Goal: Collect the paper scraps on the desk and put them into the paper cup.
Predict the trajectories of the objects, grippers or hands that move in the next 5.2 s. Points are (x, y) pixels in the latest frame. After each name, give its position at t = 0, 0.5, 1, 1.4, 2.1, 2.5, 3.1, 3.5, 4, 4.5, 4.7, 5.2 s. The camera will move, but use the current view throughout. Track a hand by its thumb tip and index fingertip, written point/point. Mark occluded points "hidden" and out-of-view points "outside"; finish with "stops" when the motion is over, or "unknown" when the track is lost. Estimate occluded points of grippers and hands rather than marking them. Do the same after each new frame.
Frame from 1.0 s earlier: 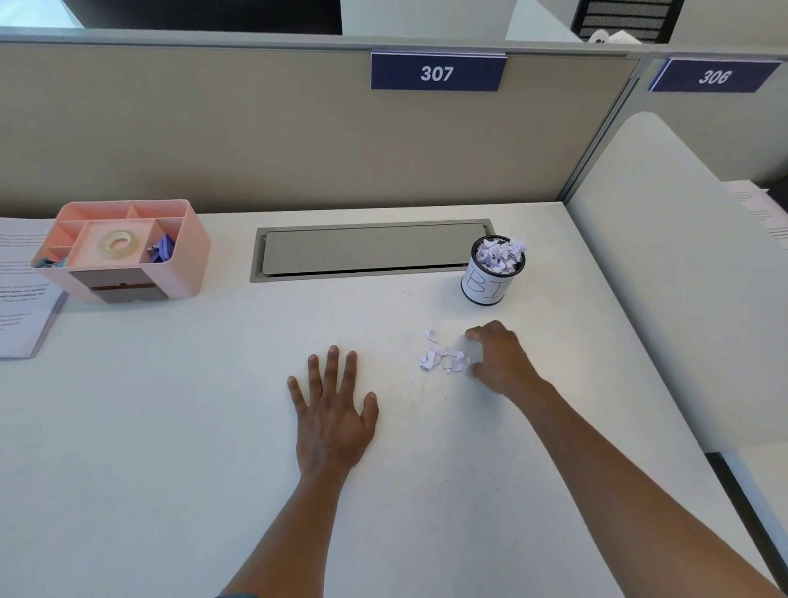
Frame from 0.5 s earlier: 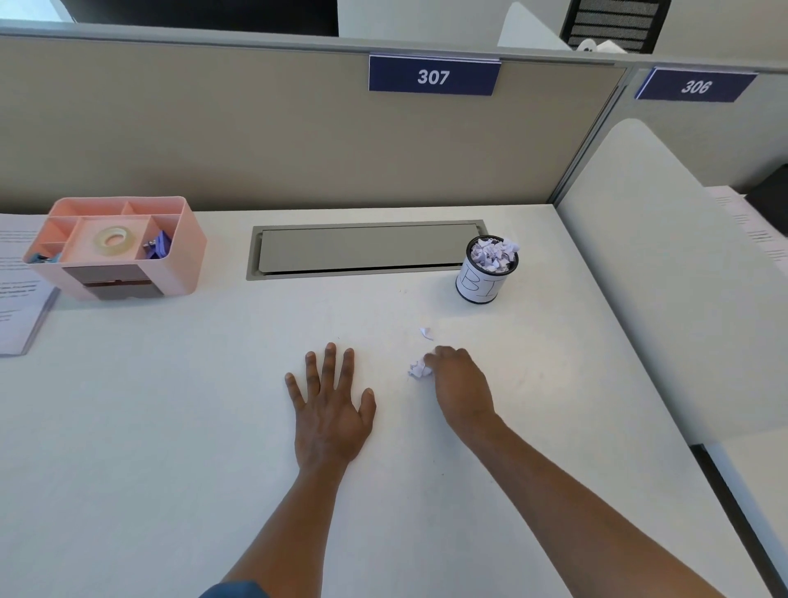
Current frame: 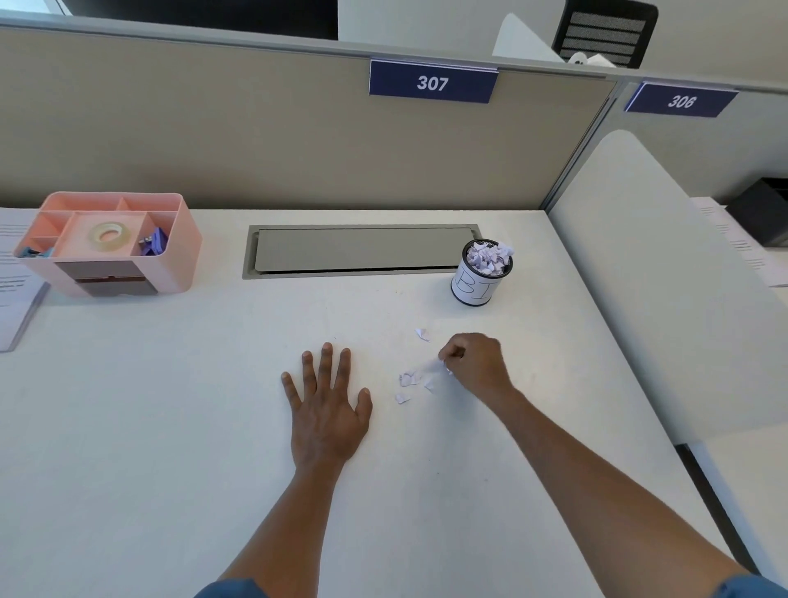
bunch of white paper scraps: (440, 363) (501, 246) (474, 260) (480, 257) hidden hidden hidden hidden hidden hidden hidden hidden
bunch of white paper scraps: (411, 383) (411, 383) (411, 383) (411, 383) (411, 383) (411, 383) hidden hidden hidden (498, 249) (496, 237) (496, 241)
right hand: (453, 361)/(445, 358) (512, 255)/(503, 248) (487, 263)/(473, 260) (493, 248)/(481, 249) (449, 375)/(448, 358) (442, 345)/(424, 329) (391, 396)/(385, 368) (416, 410)/(404, 407) (457, 347)/(462, 340) (501, 251)/(499, 240) (502, 239)/(492, 233) (504, 241)/(493, 235)

